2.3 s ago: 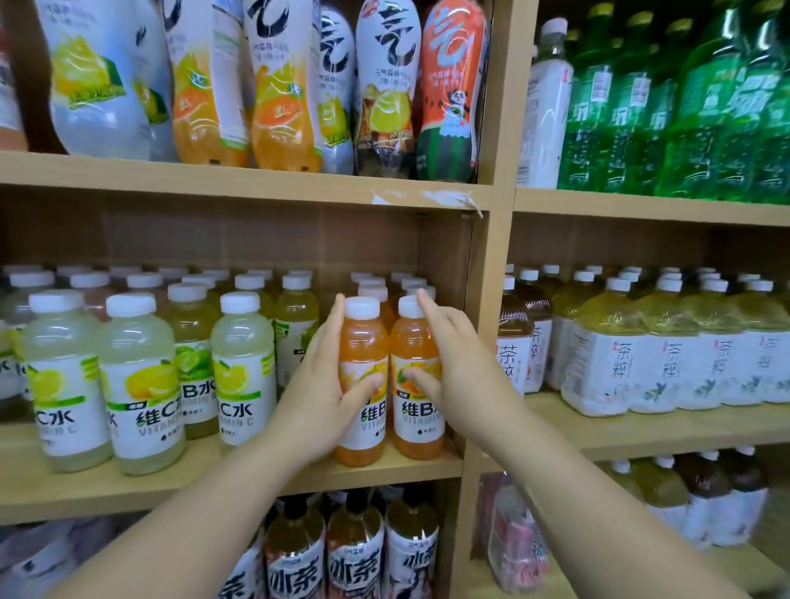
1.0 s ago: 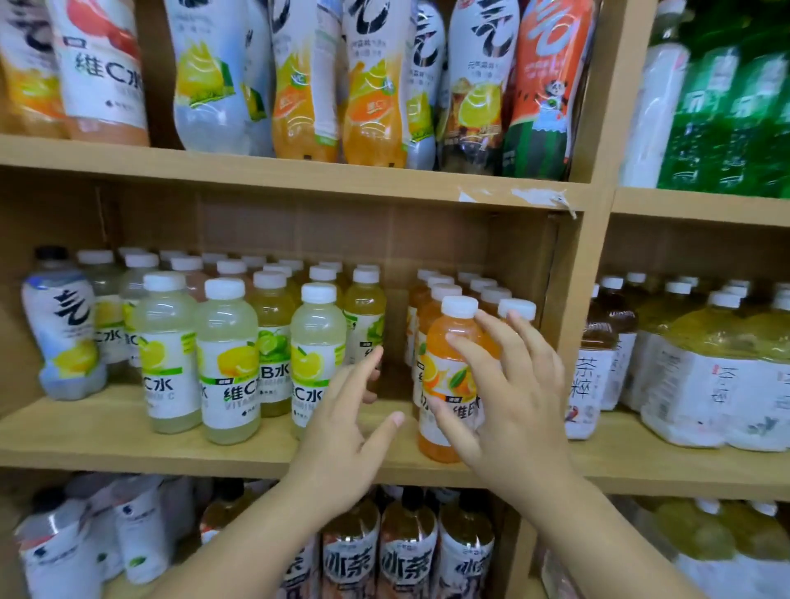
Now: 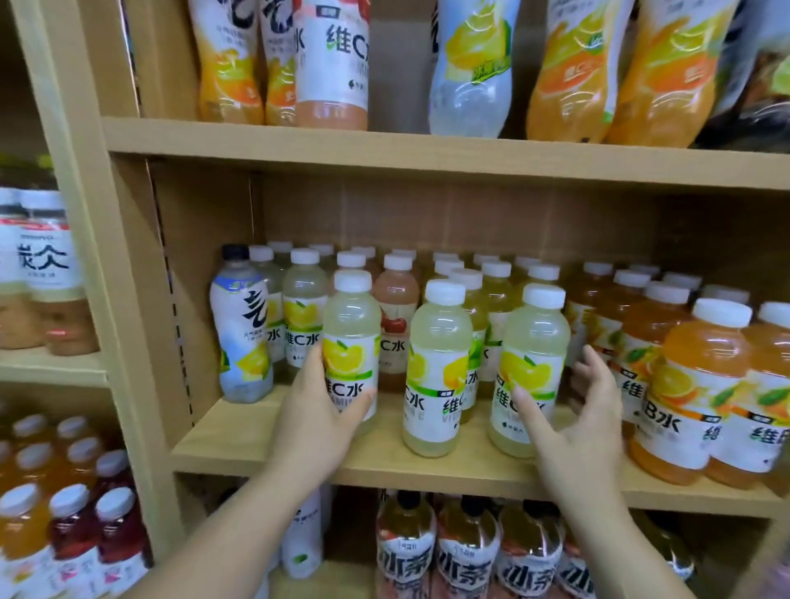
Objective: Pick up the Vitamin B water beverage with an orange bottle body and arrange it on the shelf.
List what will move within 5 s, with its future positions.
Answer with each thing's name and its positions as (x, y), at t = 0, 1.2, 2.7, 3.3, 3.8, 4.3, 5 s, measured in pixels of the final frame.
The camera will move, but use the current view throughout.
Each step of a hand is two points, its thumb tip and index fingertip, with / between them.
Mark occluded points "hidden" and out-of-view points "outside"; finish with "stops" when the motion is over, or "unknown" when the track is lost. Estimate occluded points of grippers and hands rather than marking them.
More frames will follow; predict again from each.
Genki Forest lemon bottle: (242, 325) (248, 345) (139, 428) (143, 415) (195, 307) (335, 79) outside
pink cherry Vitamin C water bottle: (332, 56) (332, 56) (332, 56) (332, 56) (332, 56) (332, 56) (335, 19)
lemon Vitamin C water bottle: (437, 368) (388, 360) (244, 352) (232, 334) (185, 307) stops
lemon Vitamin C water bottle: (351, 351) (273, 321) stops
left hand: (371, 388)/(335, 338) (252, 273)/(209, 229) (119, 332)/(110, 338) (112, 318)/(100, 325) (148, 173)/(146, 180) outside (369, 59)/(324, 30)
right hand: (515, 392)/(581, 347) (362, 405)/(435, 332) (238, 408)/(278, 367) (249, 383)/(267, 392) (197, 296)/(209, 290) (300, 114)/outside outside

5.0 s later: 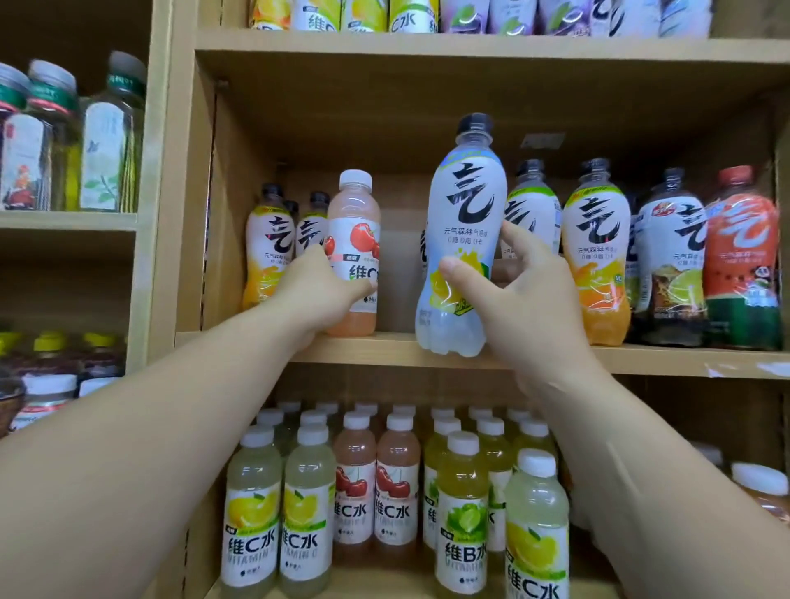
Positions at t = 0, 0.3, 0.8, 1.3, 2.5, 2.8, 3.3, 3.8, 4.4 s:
Genki Forest lemon bottle: (460, 238) (414, 233) (400, 239) (395, 251) stops
pink cherry Vitamin C water bottle: (353, 253) (309, 247) (294, 245) (247, 233) (324, 360) (358, 502) (386, 522) (357, 510) (353, 503)
left hand: (378, 281)/(345, 260) (335, 274)/(299, 251) (316, 271)/(282, 244) (271, 264)/(237, 237) (344, 412)/(328, 358) (387, 558)/(365, 488) (395, 573)/(383, 514) (287, 580)/(277, 526) (295, 574)/(270, 515)
right hand: (443, 258)/(470, 222) (392, 256)/(430, 215) (371, 262)/(377, 198) (347, 282)/(346, 249) (362, 392)/(365, 355) (391, 519)/(388, 480) (395, 582)/(406, 514) (349, 578)/(369, 518) (348, 569)/(371, 515)

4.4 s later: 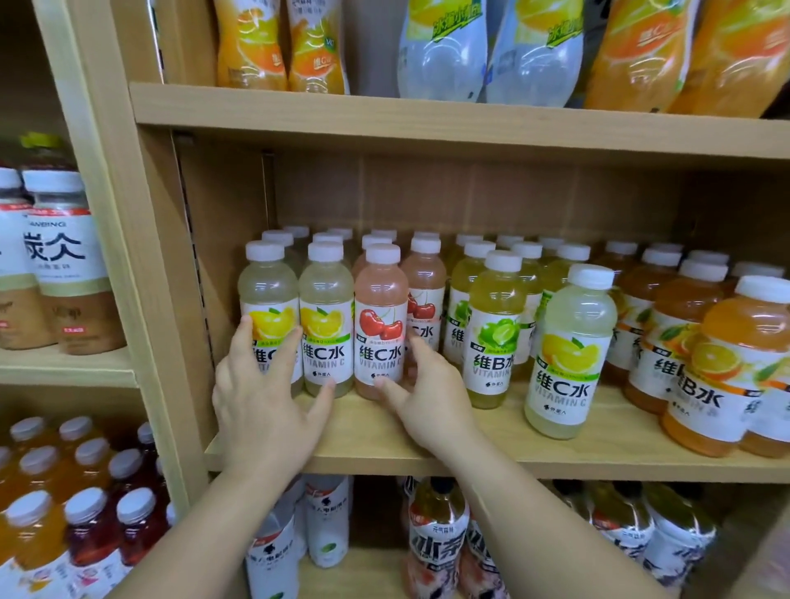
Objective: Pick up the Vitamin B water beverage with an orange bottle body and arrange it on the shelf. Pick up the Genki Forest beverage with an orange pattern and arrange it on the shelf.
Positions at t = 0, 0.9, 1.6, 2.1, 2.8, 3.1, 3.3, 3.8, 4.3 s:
Genki Forest orange bottle: (639, 49) (639, 49) (639, 49) (639, 49) (639, 49) (639, 49) (639, 49) outside outside
Genki Forest orange bottle: (738, 54) (738, 54) (738, 54) (738, 54) (738, 54) (738, 54) (738, 54) outside outside
lemon Vitamin C water bottle: (571, 352) (568, 353) (456, 363) (277, 353) (242, 343) (237, 317) stops
lime Vitamin B water bottle: (494, 330) (488, 328) (475, 340) stops
left hand: (327, 381)/(294, 332) (501, 367)/(470, 344) (466, 377)/(436, 327) (292, 389)/(249, 310) (255, 383)/(207, 317) (399, 294)/(370, 235) (596, 155)/(574, 68) (711, 19)/outside outside
right hand: (378, 377)/(397, 334) (536, 404)/(566, 360) (435, 438)/(442, 380) (280, 427)/(289, 376) (269, 401)/(282, 367) (424, 262)/(426, 254) (683, 96)/(678, 102) (738, 25)/outside outside

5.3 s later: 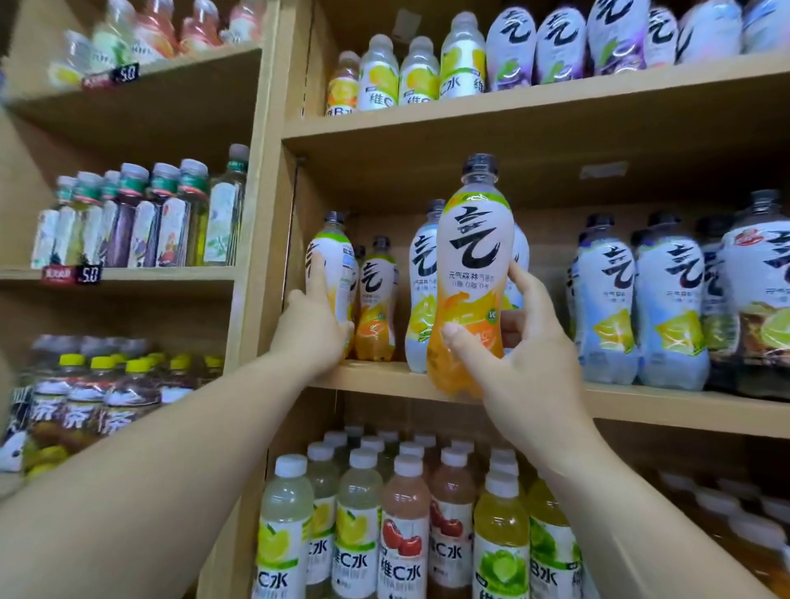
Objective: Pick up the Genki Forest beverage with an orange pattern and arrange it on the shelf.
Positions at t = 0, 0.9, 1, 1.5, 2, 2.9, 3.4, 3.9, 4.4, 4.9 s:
Genki Forest lemon bottle: (425, 288) (425, 288) (425, 288) (425, 288) (425, 288) (425, 288) (449, 285) (580, 287) (623, 290) (630, 290)
Genki Forest lemon bottle: (516, 266) (516, 266) (516, 266) (516, 266) (516, 266) (516, 266) (511, 286) (649, 287) (696, 289) (699, 288)
Genki Forest orange bottle: (331, 282) (327, 286) (330, 287) (327, 286) (316, 286) stops
Genki Forest orange bottle: (470, 277) (359, 270) (362, 275) (368, 287) (359, 288) stops
left hand: (352, 320)/(312, 249) (312, 331)/(315, 314) (312, 337)/(315, 334) (314, 346)/(322, 338) (311, 351)/(320, 332) (388, 325)/(369, 274) (463, 329)/(443, 296) (604, 337)/(572, 291) (655, 342)/(596, 253) (652, 366)/(605, 261)
right hand: (449, 324)/(503, 255) (339, 313)/(385, 263) (343, 314)/(383, 275) (351, 318)/(380, 300) (345, 317)/(371, 297) (450, 276)/(484, 251) (490, 322)/(530, 292) (632, 329)/(684, 286) (683, 338)/(731, 266) (690, 342)/(741, 270)

